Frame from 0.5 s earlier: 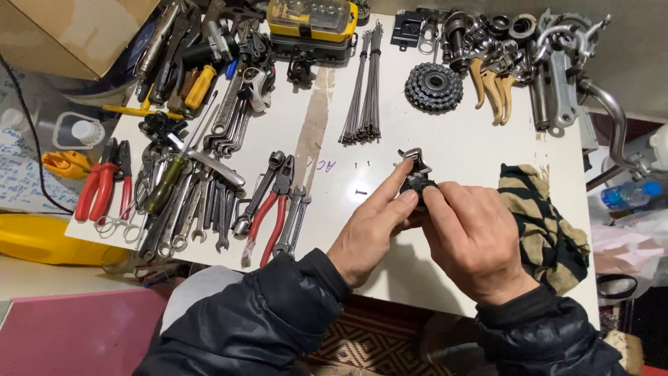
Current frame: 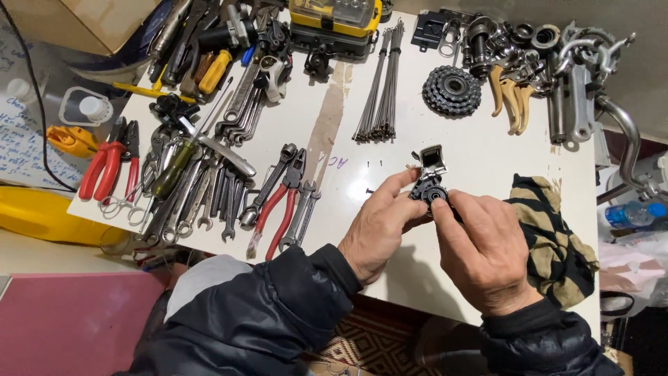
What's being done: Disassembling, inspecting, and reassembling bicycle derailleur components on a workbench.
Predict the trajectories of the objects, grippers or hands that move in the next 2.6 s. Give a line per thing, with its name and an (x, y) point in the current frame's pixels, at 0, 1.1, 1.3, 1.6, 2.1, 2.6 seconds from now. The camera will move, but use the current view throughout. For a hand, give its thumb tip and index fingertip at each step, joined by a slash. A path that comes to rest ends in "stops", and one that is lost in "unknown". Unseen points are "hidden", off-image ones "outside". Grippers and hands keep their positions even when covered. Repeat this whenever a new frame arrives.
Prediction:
black bicycle gear shifter with indicator: (430, 188) (422, 188) (383, 161) (369, 154) stops
left hand: (415, 207)/(417, 173) (416, 184)/(430, 179) (377, 155)/(370, 138) (353, 146)/(357, 136) (367, 150)/(370, 139) (364, 149)/(368, 138)
right hand: (444, 206)/(434, 205) (442, 201)/(430, 187) (446, 196)/(443, 184) (436, 214)/(432, 204) (428, 210)/(426, 200) (424, 222)/(408, 205)

